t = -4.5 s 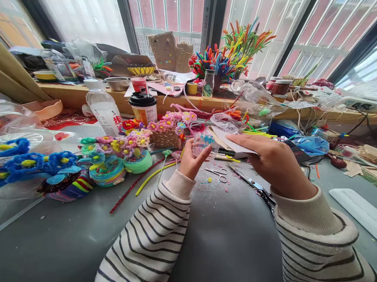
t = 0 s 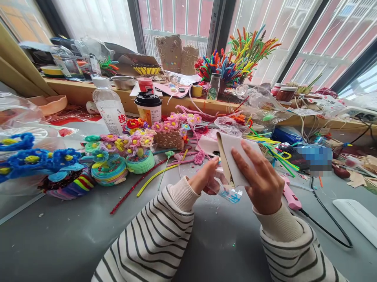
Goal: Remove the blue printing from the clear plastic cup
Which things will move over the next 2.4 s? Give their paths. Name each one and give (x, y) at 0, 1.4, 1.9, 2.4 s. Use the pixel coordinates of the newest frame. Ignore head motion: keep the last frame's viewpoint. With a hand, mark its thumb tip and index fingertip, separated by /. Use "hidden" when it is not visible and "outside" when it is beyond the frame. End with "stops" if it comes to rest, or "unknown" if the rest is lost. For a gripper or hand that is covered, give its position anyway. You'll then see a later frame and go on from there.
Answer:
clear plastic cup with blue printing: (229, 189) hidden hidden (214, 152)
folded white cardboard piece: (239, 159) (237, 162) (238, 162) (263, 151)
right hand: (250, 164)/(235, 148) (245, 163)/(232, 150) (248, 164)/(233, 150) (266, 160)/(268, 141)

